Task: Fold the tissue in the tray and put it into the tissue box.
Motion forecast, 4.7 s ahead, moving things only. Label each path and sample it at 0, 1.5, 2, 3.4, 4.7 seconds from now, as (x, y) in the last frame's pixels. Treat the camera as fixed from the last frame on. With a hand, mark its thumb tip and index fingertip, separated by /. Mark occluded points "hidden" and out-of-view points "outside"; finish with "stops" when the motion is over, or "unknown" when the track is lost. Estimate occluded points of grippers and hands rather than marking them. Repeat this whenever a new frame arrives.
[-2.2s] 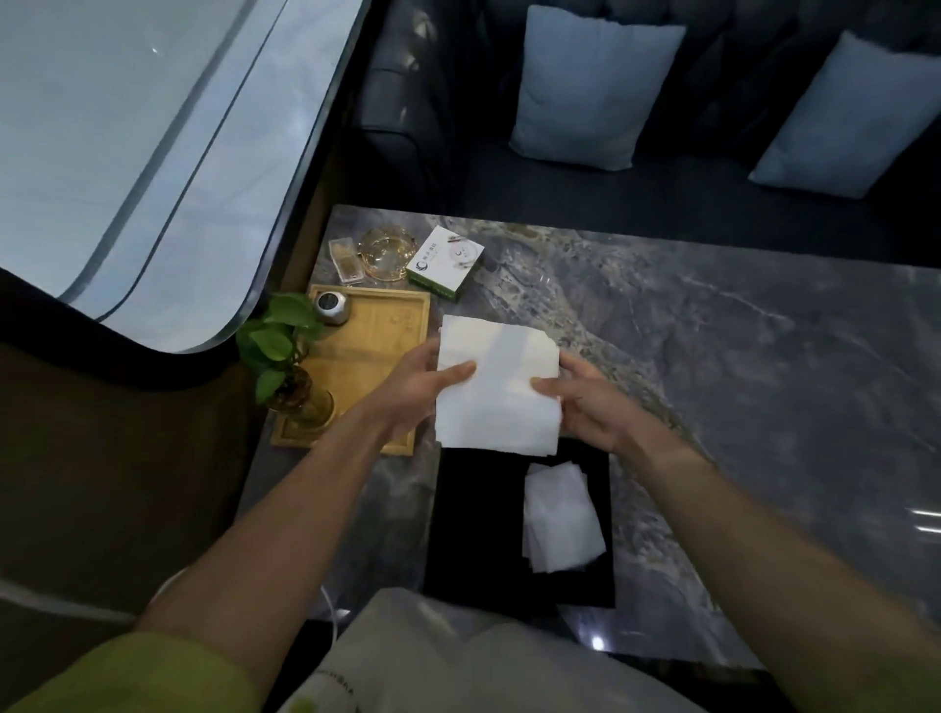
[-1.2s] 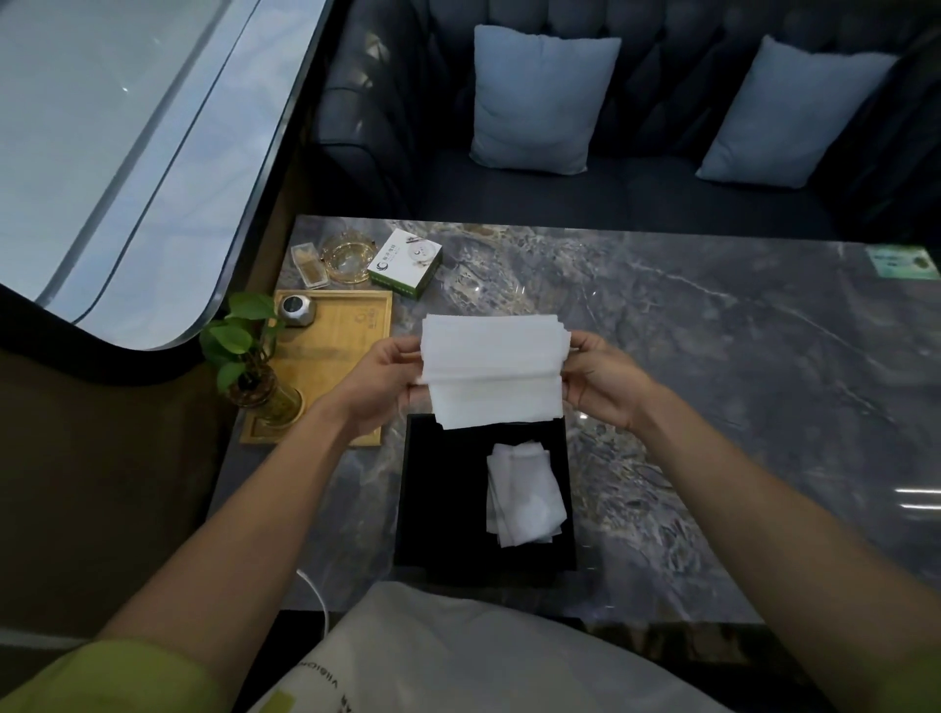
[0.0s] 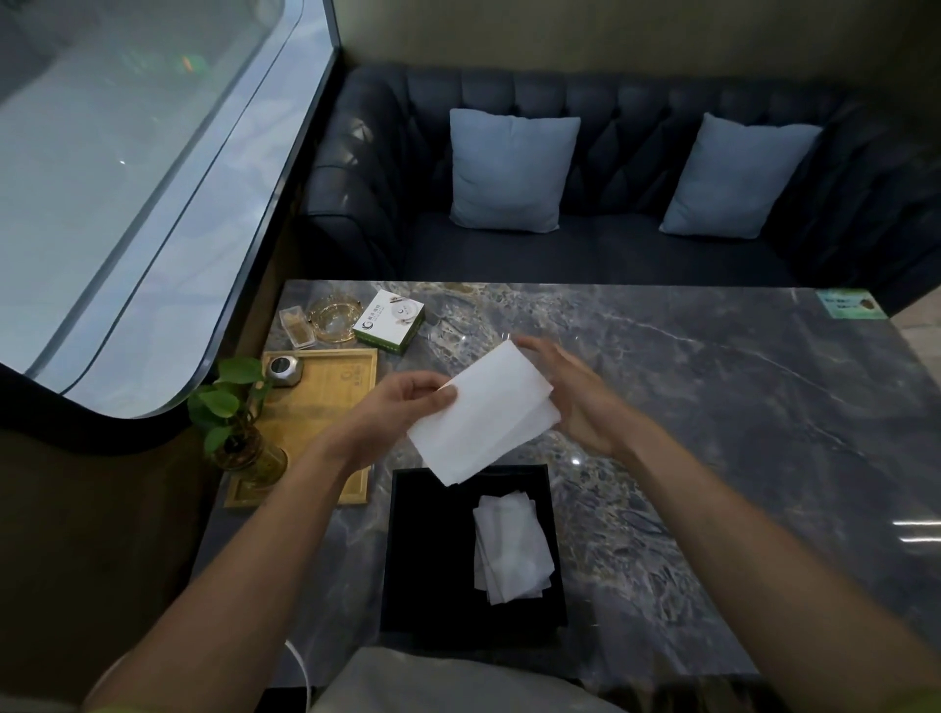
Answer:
stack of white tissues: (484, 412) (490, 389) (496, 404) (512, 531) (526, 535)
left hand: (453, 392)/(465, 399) (463, 368)/(464, 363) (472, 418)/(468, 403) (497, 569)/(497, 528) (416, 493)/(401, 474)
right hand: (528, 348)/(506, 347) (495, 396)/(499, 363) (503, 413)/(521, 375) (534, 547)/(521, 520) (547, 512)/(554, 489)

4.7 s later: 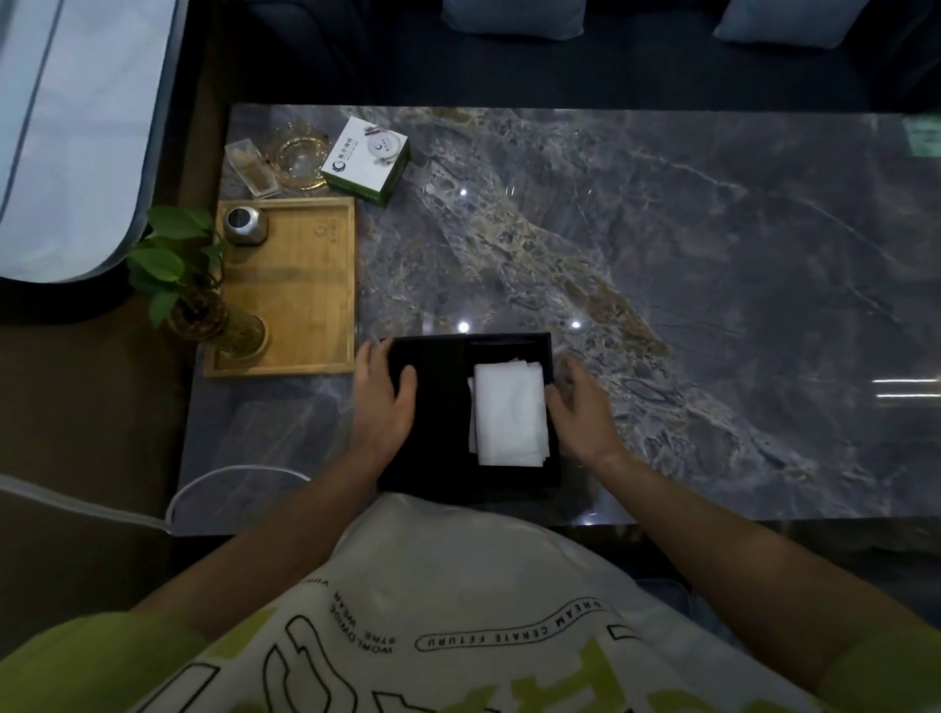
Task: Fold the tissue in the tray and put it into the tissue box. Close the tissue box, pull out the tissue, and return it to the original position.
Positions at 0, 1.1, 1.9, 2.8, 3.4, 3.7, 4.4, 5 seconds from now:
black tissue box: (469, 413) (510, 409) (517, 411) (510, 379) (494, 342) (496, 347) (477, 384) (467, 401)
loose white tissue: hidden hidden hidden hidden hidden hidden (478, 364) (472, 396)
left hand: (405, 366)/(389, 346) (493, 393)/(459, 368) (496, 416)/(472, 370) (451, 320)/(472, 343) (425, 294)/(465, 316) (445, 303)/(462, 325) (448, 384)/(446, 343) (443, 418)/(430, 374)
right hand: (548, 385)/(557, 360) (580, 377)/(542, 389) (580, 376)/(544, 388) (563, 336)/(536, 353) (551, 291)/(525, 308) (556, 289)/(524, 325) (519, 395)/(520, 350) (486, 410)/(486, 385)

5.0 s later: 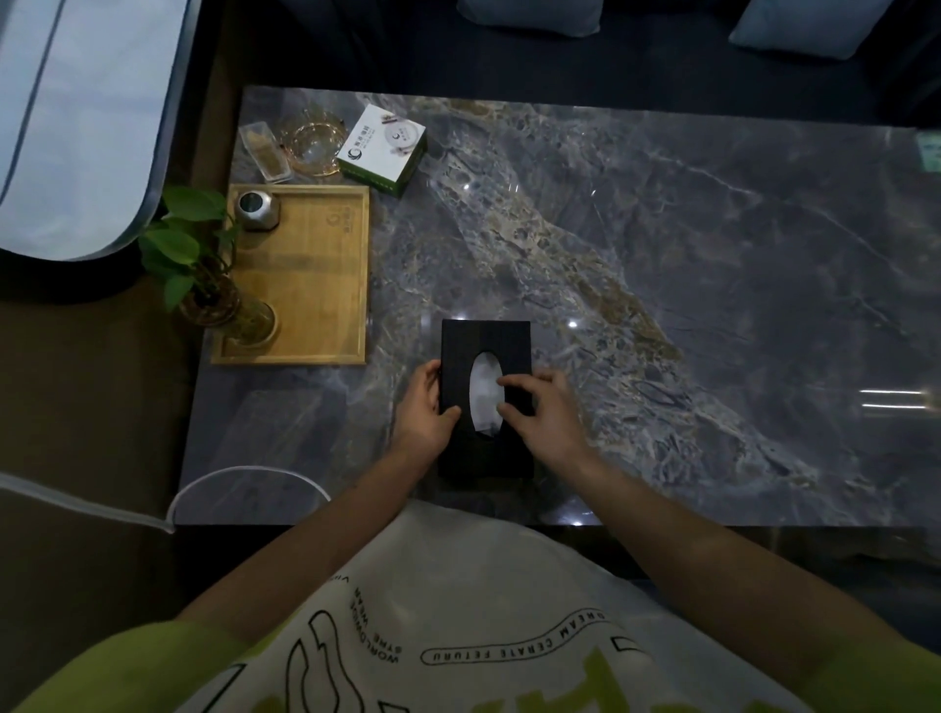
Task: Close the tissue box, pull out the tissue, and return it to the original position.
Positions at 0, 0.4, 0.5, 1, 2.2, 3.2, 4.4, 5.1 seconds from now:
black tissue box: (487, 398) (484, 396) (484, 396) (486, 396) (487, 398) (487, 400) (406, 424) (249, 478)
loose white tissue: (487, 393) (484, 390) (483, 391) (485, 390) (488, 395) (507, 397) (415, 405) (247, 462)
left hand: (456, 414)/(443, 369) (453, 417)/(440, 376) (453, 418)/(439, 376) (454, 421)/(440, 377) (456, 418)/(445, 374) (451, 390)/(454, 371) (347, 449)/(366, 442) (195, 500)/(218, 481)
right hand: (500, 407)/(500, 382) (485, 402)/(492, 362) (484, 403)/(493, 358) (493, 387)/(500, 364) (512, 387)/(509, 376) (549, 365)/(527, 388) (419, 345)/(417, 381) (254, 425)/(272, 440)

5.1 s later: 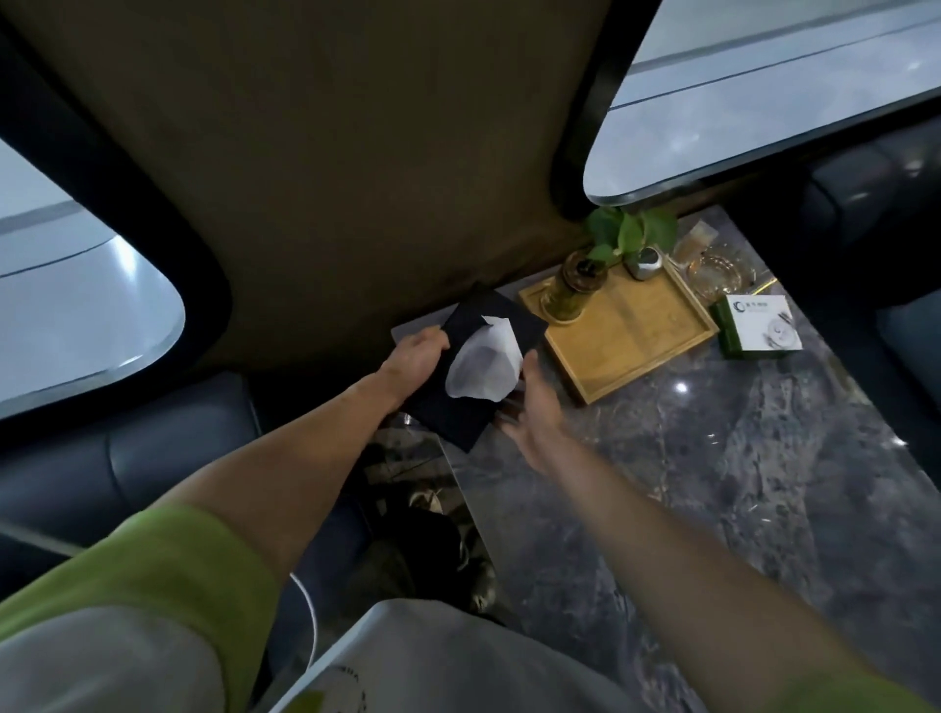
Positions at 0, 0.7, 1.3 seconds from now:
black tissue box: (473, 368) (481, 336) (465, 319)
loose white tissue: (487, 360) (486, 337) (475, 317)
left hand: (452, 340)/(457, 346) (426, 315)/(421, 297) (407, 322)/(405, 331)
right hand: (523, 351)/(502, 367) (516, 340)/(486, 356) (503, 318)/(483, 333)

